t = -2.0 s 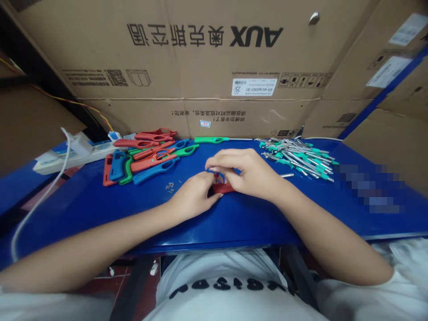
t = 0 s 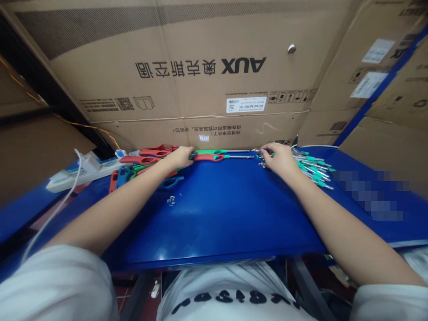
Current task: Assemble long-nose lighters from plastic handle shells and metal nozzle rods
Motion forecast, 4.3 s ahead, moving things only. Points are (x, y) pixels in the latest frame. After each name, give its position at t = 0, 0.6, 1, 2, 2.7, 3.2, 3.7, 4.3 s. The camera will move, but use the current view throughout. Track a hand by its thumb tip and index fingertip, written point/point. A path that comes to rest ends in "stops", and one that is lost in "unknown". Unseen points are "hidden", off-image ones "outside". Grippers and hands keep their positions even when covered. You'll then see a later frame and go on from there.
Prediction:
green handle shell cover half: hidden hidden hidden (231, 187) (221, 181) (221, 182) (226, 183) (226, 183)
green handle shell base half: hidden hidden hidden (232, 190) (216, 185) (225, 195) stops
left hand: (191, 162)/(195, 154) (190, 163)/(196, 155) (198, 153)/(204, 151) (224, 200)/(227, 180) (215, 191)/(220, 178) (212, 189)/(218, 175) (222, 201)/(221, 192) (219, 202)/(218, 196)
right hand: (263, 151)/(258, 153) (258, 154)/(252, 154) (261, 158)/(257, 155) (269, 170)/(275, 171) (237, 185)/(239, 185) (237, 185)/(242, 188) (274, 153)/(275, 155) (295, 160)/(290, 159)

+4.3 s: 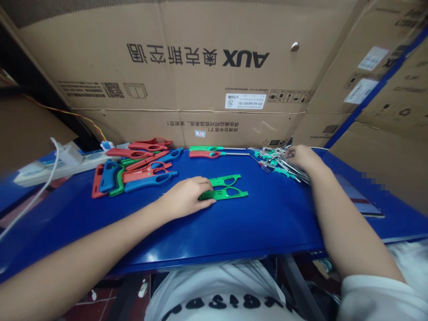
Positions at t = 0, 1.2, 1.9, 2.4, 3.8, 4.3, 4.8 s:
metal nozzle rod with teal tip and wires: hidden hidden (284, 155) (292, 140) (291, 147) (280, 149) (241, 170)
left hand: (215, 200)/(214, 194) (212, 200)/(211, 193) (212, 200)/(211, 193) (212, 200)/(211, 193) (212, 200)/(211, 193) (203, 198)/(205, 193) (208, 199)/(207, 192)
right hand: (290, 161)/(285, 159) (284, 162)/(280, 158) (276, 154)/(283, 160) (286, 142)/(286, 145) (279, 145)/(284, 146) (270, 150)/(266, 145) (234, 175)/(226, 168)

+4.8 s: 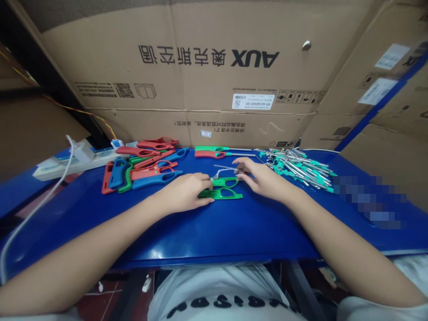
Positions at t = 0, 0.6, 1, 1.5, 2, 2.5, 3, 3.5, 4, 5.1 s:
metal nozzle rod with teal tip and wires: (246, 171) (240, 176) (238, 184) (242, 186) (242, 192) stops
left hand: (213, 199)/(212, 192) (215, 185)/(213, 186) (218, 182)/(212, 183) (218, 184)/(218, 186) (215, 190)/(219, 187) (214, 189)/(217, 190) (212, 190)/(214, 192) (212, 192)/(214, 194) (211, 194)/(213, 195) (210, 194)/(211, 200)
right hand: (239, 176)/(231, 168) (236, 180)/(231, 176) (237, 186)/(230, 186) (240, 188)/(241, 188) (241, 192)/(240, 192) (241, 195)/(241, 197) (245, 195)/(246, 197) stops

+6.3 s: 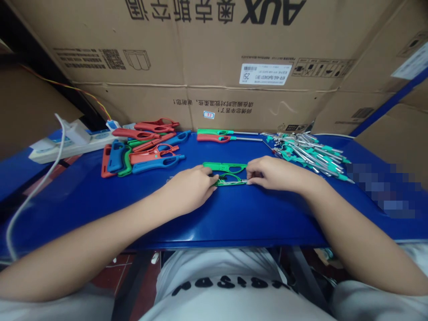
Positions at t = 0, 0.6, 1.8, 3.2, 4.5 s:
green handle shell base half: (225, 181) (225, 182) (222, 185) (216, 192) (217, 190)
metal nozzle rod with teal tip and wires: (246, 182) (248, 182) (245, 183) (235, 188) (236, 186)
left hand: (215, 186)/(216, 182) (208, 186)/(219, 180) (220, 193)/(226, 180) (219, 196)/(225, 188) (218, 194)/(222, 190)
right hand: (251, 181)/(252, 184) (249, 182)/(251, 183) (245, 188)/(242, 180) (236, 190)/(231, 188) (232, 185)/(234, 182)

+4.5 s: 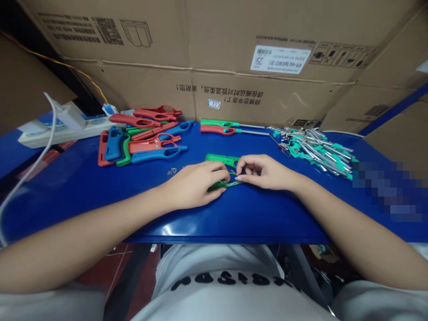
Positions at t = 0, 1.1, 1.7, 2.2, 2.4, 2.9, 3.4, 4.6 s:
metal nozzle rod with teal tip and wires: (241, 181) (242, 184) (256, 177) (259, 177) (260, 177) (253, 179) (249, 179) (246, 177)
teal plastic trigger: hidden hidden hidden hidden (293, 144) (240, 167) (234, 170) (228, 175)
left hand: (222, 189)/(226, 185) (221, 188)/(225, 187) (225, 189)/(230, 178) (224, 183)/(223, 181) (223, 182)/(223, 181) (225, 183)/(228, 180) (227, 181)/(226, 183) (225, 184)/(224, 174)
right hand: (237, 180)/(239, 176) (244, 190)/(236, 189) (266, 158)/(255, 157) (286, 151)/(295, 154) (286, 146)/(291, 146) (241, 172)/(248, 172) (243, 173)/(239, 175) (239, 177)/(237, 179)

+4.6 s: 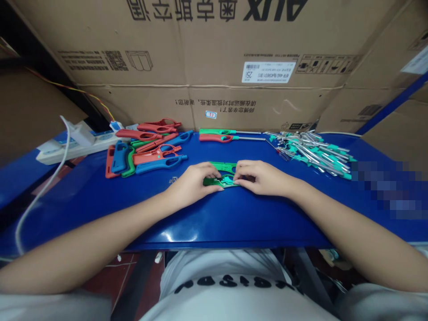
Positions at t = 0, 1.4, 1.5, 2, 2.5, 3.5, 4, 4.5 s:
metal nozzle rod with teal tip and wires: (243, 182) hidden hidden hidden hidden (264, 180) (266, 181) (283, 180)
teal plastic trigger: (227, 180) (227, 181) (227, 181) (227, 182) (229, 179) (234, 182) stops
small white igniter with wire: hidden hidden hidden hidden hidden (284, 146) (274, 141) (225, 169)
left hand: (224, 189)/(223, 180) (227, 191)/(228, 181) (227, 187)/(228, 182) (226, 185)/(227, 182) (222, 181)/(225, 180) (223, 191)/(227, 181) (227, 185)/(230, 173) (229, 177)/(231, 173)
right hand: (237, 182)/(236, 185) (231, 188)/(226, 178) (231, 188)/(226, 180) (231, 188)/(226, 181) (233, 185)/(228, 176) (280, 152)/(283, 151) (269, 146)/(271, 145) (225, 181)/(224, 181)

